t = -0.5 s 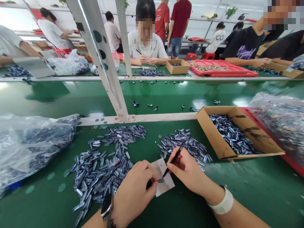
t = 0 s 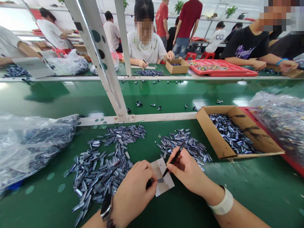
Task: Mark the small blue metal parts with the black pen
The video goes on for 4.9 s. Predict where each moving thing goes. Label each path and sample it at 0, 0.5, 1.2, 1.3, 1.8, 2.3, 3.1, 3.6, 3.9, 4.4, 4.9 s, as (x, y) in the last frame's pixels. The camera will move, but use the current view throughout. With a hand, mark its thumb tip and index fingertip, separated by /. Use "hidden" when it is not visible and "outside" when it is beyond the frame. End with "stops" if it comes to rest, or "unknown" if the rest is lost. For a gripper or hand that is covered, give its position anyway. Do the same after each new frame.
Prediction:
black pen-like tweezers: (173, 161) (173, 162) (176, 162) (178, 160) (203, 142) (178, 162) (178, 163) stops
small blue metal part: hidden hidden hidden hidden hidden (157, 181) (162, 183) stops
left hand: (151, 182)/(155, 188) (151, 182)/(158, 186) (154, 185)/(163, 188) (151, 179)/(159, 181) (123, 156)/(129, 156) (155, 181)/(162, 184) (154, 184)/(157, 190) (153, 183)/(157, 191) (154, 184)/(157, 191) (153, 183)/(157, 191) (156, 183)/(163, 192)
right hand: (166, 164)/(172, 159) (167, 165)/(171, 162) (169, 166)/(172, 163) (173, 161)/(176, 158) (191, 142)/(198, 142) (173, 168)/(176, 163) (172, 167)/(176, 163) (169, 165)/(174, 159) (169, 166)/(173, 160) (169, 167)/(173, 161) (170, 167)/(173, 162)

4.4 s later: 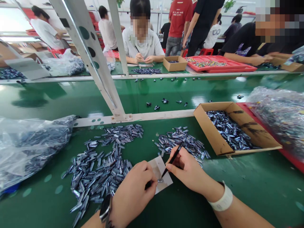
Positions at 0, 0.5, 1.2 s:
black pen-like tweezers: (171, 160) (172, 161) (200, 139)
left hand: (150, 182)/(154, 190) (154, 182)/(161, 191) (121, 149)/(128, 148)
right hand: (166, 165)/(170, 159) (167, 165)/(170, 161) (187, 137)/(195, 138)

